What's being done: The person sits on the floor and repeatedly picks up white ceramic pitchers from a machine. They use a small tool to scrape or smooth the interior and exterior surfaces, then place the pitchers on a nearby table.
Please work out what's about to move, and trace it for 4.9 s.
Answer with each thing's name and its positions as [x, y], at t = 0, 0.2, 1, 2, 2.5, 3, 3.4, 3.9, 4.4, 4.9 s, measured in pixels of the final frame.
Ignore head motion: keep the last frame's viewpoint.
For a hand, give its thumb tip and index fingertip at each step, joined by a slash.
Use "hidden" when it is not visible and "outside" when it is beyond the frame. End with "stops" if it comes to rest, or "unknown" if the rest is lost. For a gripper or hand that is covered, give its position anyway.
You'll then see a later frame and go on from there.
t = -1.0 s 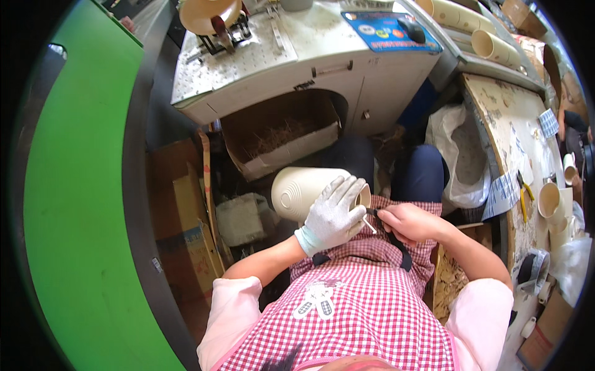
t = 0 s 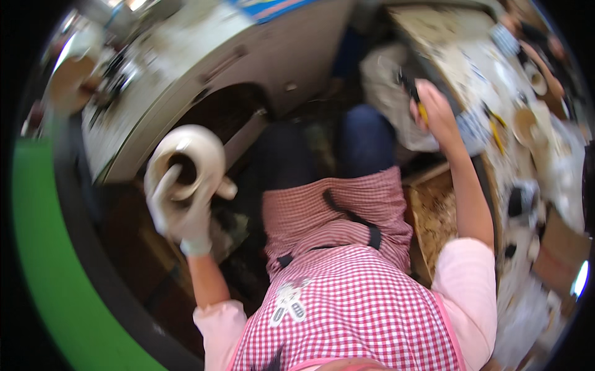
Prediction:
cream pitcher with handle: [189, 167] [213, 190] [240, 178] [263, 202] [274, 197] [277, 195] [330, 155] [343, 174] [337, 178] [346, 175]
yellow and black utility knife: [413, 96] [463, 59] [468, 77] [468, 77] [468, 77] [468, 77] [468, 77] [468, 77] [468, 77] hidden
white sealing ring: hidden hidden hidden [379, 124] [286, 210] hidden hidden hidden hidden hidden
cream pitcher with handle: [74, 72] [74, 72] [74, 72] [74, 72] [74, 72] [74, 72] [74, 72] [74, 72] outside outside
left hand: [200, 178]/[174, 170] [175, 189]/[172, 197] [227, 199]/[176, 173] [291, 210]/[224, 178] [318, 221]/[271, 179] [329, 224]/[296, 180] [247, 183]/[259, 176] [310, 198]/[323, 171] [298, 208]/[314, 179] [308, 202]/[321, 180]
right hand: [421, 83]/[414, 94] [461, 65]/[464, 59] [416, 110]/[417, 111] [385, 137]/[385, 129] [311, 221]/[282, 210] [327, 228]/[313, 216] [395, 103]/[384, 108] [107, 62]/[134, 25] outside outside

